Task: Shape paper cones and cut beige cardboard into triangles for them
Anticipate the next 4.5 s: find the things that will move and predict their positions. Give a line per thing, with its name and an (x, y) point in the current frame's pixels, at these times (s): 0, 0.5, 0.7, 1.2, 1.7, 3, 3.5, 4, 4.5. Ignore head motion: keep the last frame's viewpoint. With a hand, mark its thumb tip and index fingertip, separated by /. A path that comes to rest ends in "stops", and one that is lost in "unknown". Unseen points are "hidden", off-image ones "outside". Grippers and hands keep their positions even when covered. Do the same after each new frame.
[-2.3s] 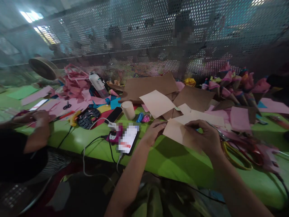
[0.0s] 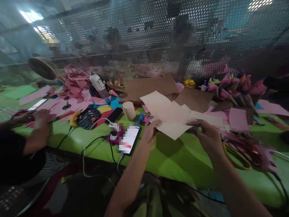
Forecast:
beige cardboard sheet: (175, 121) (182, 117) (182, 118) (182, 118) (184, 119) (180, 119) (178, 117) (175, 123) (173, 133)
left hand: (161, 121)/(158, 118) (166, 120)/(164, 120) (171, 124)/(167, 120) (174, 128)/(169, 118) (173, 129)/(168, 123) (175, 127)/(170, 126) (167, 121)/(162, 123) (168, 121)/(165, 124) (170, 125)/(168, 126)
right hand: (188, 127)/(188, 126) (196, 121)/(202, 124) (196, 121)/(203, 125) (196, 122)/(202, 125) (194, 122)/(202, 117) (199, 119)/(196, 122) (193, 122)/(195, 125) (177, 133)/(179, 130) (179, 132)/(180, 124)

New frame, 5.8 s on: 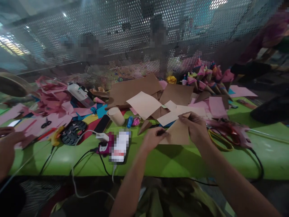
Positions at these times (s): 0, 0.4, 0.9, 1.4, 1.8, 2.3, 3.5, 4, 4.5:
beige cardboard sheet: (178, 133) (171, 119) (170, 117) (173, 121) (172, 125) (173, 123) (177, 121) (177, 121) (171, 121)
left hand: (169, 133)/(168, 135) (160, 125)/(160, 129) (157, 124)/(158, 126) (159, 125)/(160, 125) (160, 125)/(162, 125) (162, 125)/(163, 125) (164, 130)/(165, 122) (164, 132)/(166, 122) (161, 127)/(162, 123)
right hand: (178, 117)/(182, 119) (184, 113)/(185, 110) (175, 118)/(177, 119) (169, 126)/(169, 125) (167, 128)/(166, 127) (165, 128)/(166, 127) (165, 128)/(167, 126) (164, 130)/(166, 126) (166, 129)/(166, 128)

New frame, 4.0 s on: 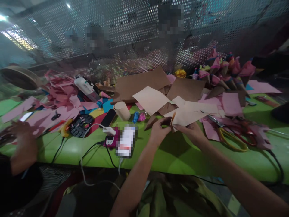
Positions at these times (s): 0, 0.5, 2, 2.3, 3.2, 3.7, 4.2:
left hand: (170, 128)/(173, 118) (168, 122)/(169, 118) (171, 122)/(173, 116) (173, 123)/(175, 118) stops
right hand: (172, 125)/(173, 122) (173, 125)/(174, 124) (172, 123)/(172, 120) (176, 118)/(174, 119) (176, 117)/(174, 117) stops

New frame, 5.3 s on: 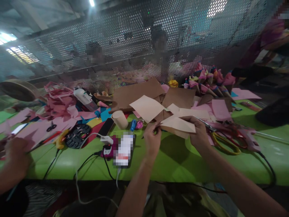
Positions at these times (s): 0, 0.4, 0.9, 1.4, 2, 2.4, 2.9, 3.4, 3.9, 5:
beige cardboard sheet: (178, 125) (179, 124) (180, 126) (179, 127) (173, 127) (175, 129) (174, 131) (173, 133) (172, 135) (176, 138)
left hand: (158, 128)/(161, 121) (157, 128)/(162, 121) (159, 130)/(163, 126) (157, 128)/(160, 124) (155, 128)/(162, 124) (158, 128)/(163, 124) (158, 129)/(161, 123) (161, 128)/(159, 121) (162, 128)/(160, 123) (166, 129)/(165, 126)
right hand: (182, 124)/(180, 120) (185, 125)/(181, 120) (184, 125)/(182, 121) (181, 124)/(183, 121) (191, 115)/(179, 116) (176, 125)/(176, 127) (176, 126)/(175, 124) (175, 127)/(175, 126) (173, 128)/(175, 129) (171, 128)/(173, 130)

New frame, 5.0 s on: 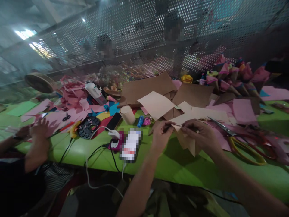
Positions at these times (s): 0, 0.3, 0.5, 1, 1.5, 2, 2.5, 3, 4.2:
beige cardboard sheet: (186, 138) (186, 138) (186, 138) (182, 133) (183, 131) (187, 129) (184, 119) (185, 119) (188, 125)
left hand: (176, 128)/(175, 125) (176, 125)/(175, 125) (178, 126)/(174, 126) (169, 122)/(167, 123) (173, 125)/(173, 122) (172, 125)/(172, 127) (176, 124)/(171, 127) (175, 128)/(173, 128) (175, 127)/(177, 126)
right hand: (181, 127)/(183, 130) (182, 127)/(184, 130) (181, 128)/(183, 131) (182, 126)/(185, 129) (184, 126)/(187, 121) (193, 121)/(192, 119) (185, 123)/(186, 125) (180, 127)/(181, 124) (181, 127)/(183, 124)

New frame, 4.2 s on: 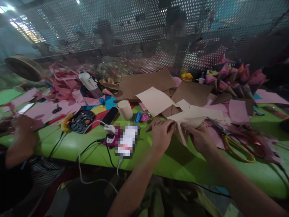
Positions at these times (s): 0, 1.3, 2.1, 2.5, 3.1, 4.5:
left hand: (173, 124)/(175, 123) (172, 125)/(174, 126) (172, 124)/(174, 126) (173, 124)/(174, 124) (173, 123)/(174, 122) (172, 121)/(171, 120)
right hand: (180, 125)/(182, 121) (179, 126)/(179, 124) (176, 128)/(178, 124) (177, 127)/(176, 123) (177, 127)/(175, 121) (173, 128)/(174, 127)

